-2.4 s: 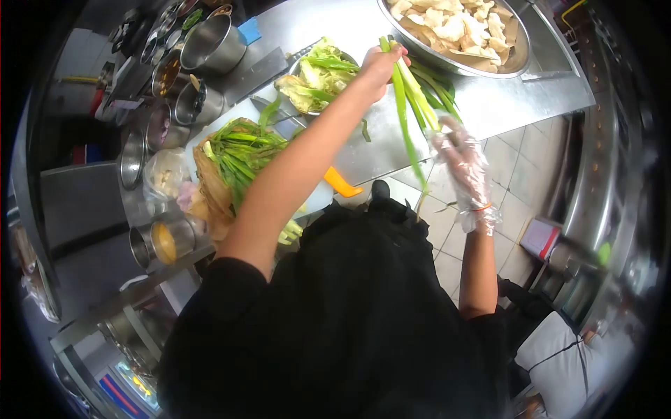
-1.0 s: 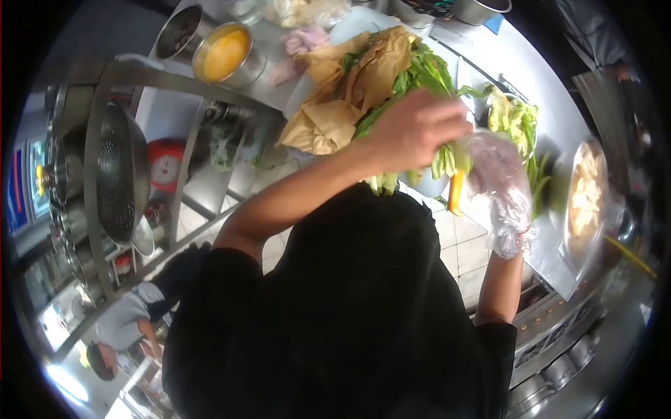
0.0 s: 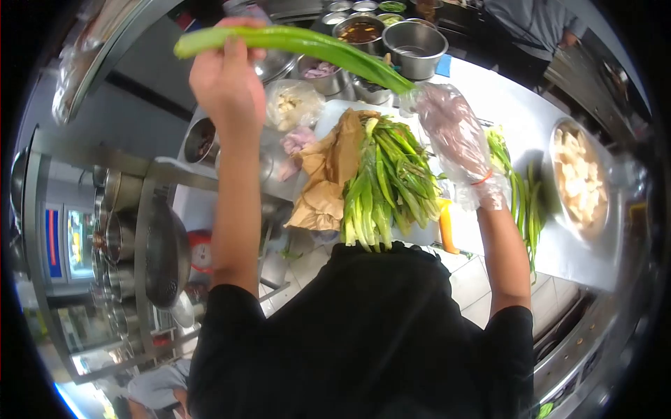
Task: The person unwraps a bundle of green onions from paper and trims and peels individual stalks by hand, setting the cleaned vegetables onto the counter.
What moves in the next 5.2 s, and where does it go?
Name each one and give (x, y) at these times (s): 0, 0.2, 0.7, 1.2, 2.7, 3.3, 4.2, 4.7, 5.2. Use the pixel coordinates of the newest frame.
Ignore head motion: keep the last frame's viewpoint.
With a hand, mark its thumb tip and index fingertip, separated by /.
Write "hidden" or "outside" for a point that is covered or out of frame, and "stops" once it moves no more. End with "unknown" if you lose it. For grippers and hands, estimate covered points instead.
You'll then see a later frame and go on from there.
long green onion stalk: (294, 40) (384, 143) (543, 181) (520, 208) hidden hidden hidden hidden hidden
thick leafy green onion: hidden hidden hidden hidden (327, 69) (439, 3) (449, 13) (448, 24) (471, 165)
broad dark green onion leaf: hidden hidden hidden hidden hidden hidden hidden (512, 57) (501, 131)
left hand: (236, 39)/(242, 22) (338, 152)/(326, 117) (536, 177)/(541, 169) (505, 225)/(510, 218) (304, 37)/(308, 36) outside outside/(453, 1) outside (462, 169)/(481, 166)
right hand: (421, 105)/(414, 96) (424, 112)/(426, 110) (485, 231)/(493, 212) (528, 273)/(533, 263) (510, 154)/(500, 147) (565, 194)/(563, 189) (424, 111)/(423, 109) (532, 78)/(523, 79) (539, 170)/(535, 161)

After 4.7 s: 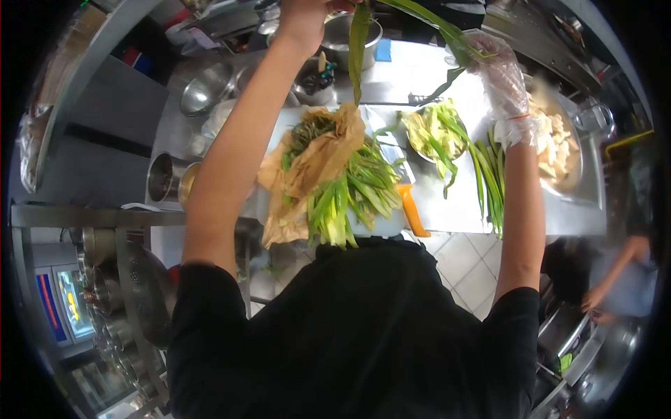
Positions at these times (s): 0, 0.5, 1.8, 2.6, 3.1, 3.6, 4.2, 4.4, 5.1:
thick leafy green onion: (365, 10) (424, 145) (417, 136) (417, 155) stops
broad dark green onion leaf: (440, 27) (448, 105) (430, 94) (392, 74) (356, 110) (483, 172) hidden hidden hidden
crumpled brown wrapping paper: (308, 166) (308, 166) (308, 166) (308, 166) (308, 166) (308, 166) (308, 166) (308, 166) (279, 166)
left hand: outside (415, 151)/(434, 145) (415, 168)/(428, 155) (374, 47)/(378, 45) (356, 60)/(360, 61) (472, 170)/(482, 163) (327, 217)/(331, 209) (317, 231)/(320, 221) (323, 147)/(326, 124)
right hand: (465, 43)/(456, 47) (497, 135)/(491, 127) (429, 92)/(432, 97) (446, 120)/(448, 119) (448, 123)/(448, 109) (524, 214)/(523, 201) (402, 196)/(401, 179) (379, 200)/(377, 181) (435, 139)/(430, 113)

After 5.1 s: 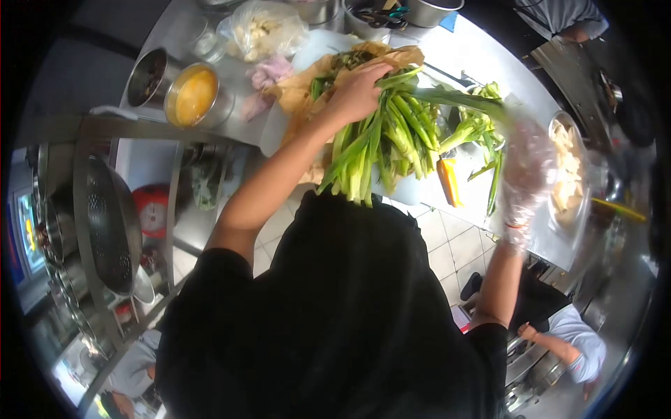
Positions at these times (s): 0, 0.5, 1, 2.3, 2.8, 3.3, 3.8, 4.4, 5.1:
green onion with wilted outer leaves: (461, 100) (542, 82) (489, 90) (457, 105) (457, 105) (452, 103) (511, 114) (520, 114) (537, 132)
left hand: (379, 90)/(393, 67) (498, 47)/(520, 37) (539, 100)/(538, 89) (500, 182)/(495, 160) (491, 199)/(493, 188) (345, 181)/(348, 177) (460, 159)/(460, 136) (496, 156)/(494, 148) (518, 160)/(517, 155)
right hand: (535, 153)/(536, 126) (613, 132)/(608, 121) (554, 121)/(550, 113) (542, 241)/(541, 234) (534, 211)/(530, 201) (477, 110)/(476, 99) (523, 101)/(513, 95) (536, 134)/(528, 125) (559, 154)/(553, 144)

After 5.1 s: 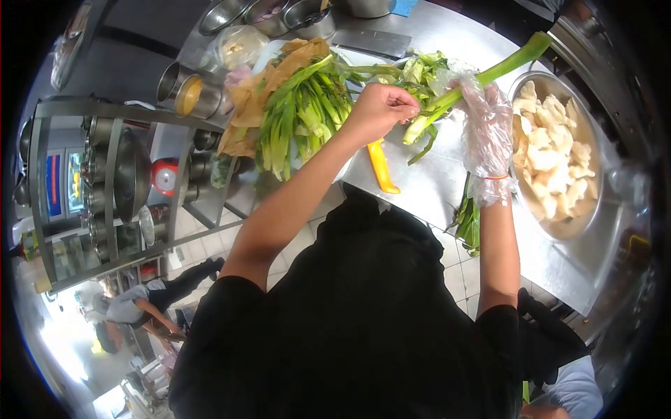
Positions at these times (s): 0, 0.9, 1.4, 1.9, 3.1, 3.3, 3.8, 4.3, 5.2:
green onion with wilted outer leaves: (472, 85) (419, 100) (316, 156) (261, 219) (364, 202) (442, 181) (450, 150) stops
green onion stalk: hidden hidden hidden hidden hidden hidden hidden (280, 144) (272, 104)
left hand: (416, 113)/(418, 109) (386, 152)/(391, 148) (271, 229)/(270, 225) (224, 287)/(225, 284) (317, 216)/(322, 205) (425, 176)/(434, 165) (313, 142)/(313, 130) (258, 138)/(255, 128) (276, 120)/(278, 122)
right hand: (466, 86)/(460, 79) (419, 90)/(413, 90) (345, 92)/(329, 81) (259, 234)/(262, 228) (476, 101)/(478, 81) (555, 184)/(557, 162) (438, 179)/(440, 168) (272, 154)/(276, 148) (261, 109)/(261, 94)

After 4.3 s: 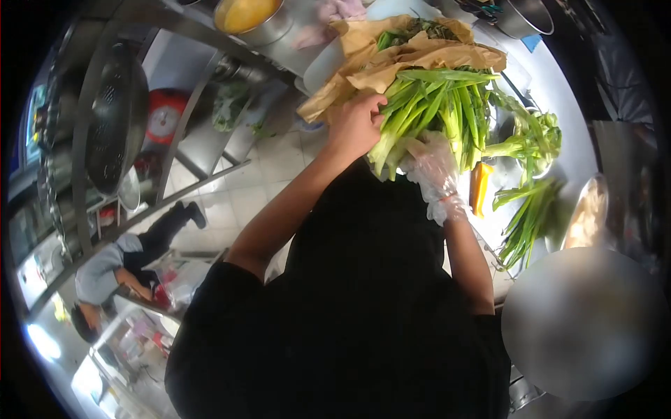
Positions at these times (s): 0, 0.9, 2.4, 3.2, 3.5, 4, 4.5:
green onion stalk: (419, 145) (502, 143) hidden hidden hidden hidden hidden
pale forked green onion: hidden hidden (447, 148) hidden hidden hidden (541, 208)
left hand: (380, 117)/(383, 103) (477, 148)/(470, 145) (379, 131)/(375, 116) unknown
right hand: (406, 153)/(408, 145) (511, 159)/(522, 143) (467, 111)/(464, 84) outside/(535, 4) unknown

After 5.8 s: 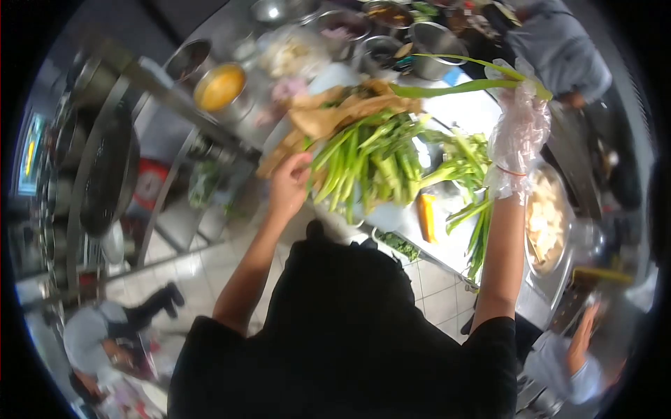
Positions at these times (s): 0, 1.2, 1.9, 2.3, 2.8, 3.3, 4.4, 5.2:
green onion with pale base: hidden hidden (335, 153) (417, 109) (496, 146) (560, 263) hidden hidden
short green onion piece: hidden (298, 154) (298, 154) hidden hidden hidden (301, 174) (451, 89)
left hand: (306, 171)/(309, 158) (339, 194)/(344, 187) (325, 198)/(328, 183) (325, 135)/(324, 110) (431, 147)/(439, 148) (475, 231)/(471, 230) (292, 200)/(292, 189) (312, 124)/(318, 110)
right hand: (524, 88)/(512, 74) (463, 212)/(460, 199) (366, 166)/(350, 154) (439, 101)/(430, 90) (542, 140)/(526, 128) (576, 267)/(580, 259) (322, 179)/(307, 170) (447, 109)/(445, 99)

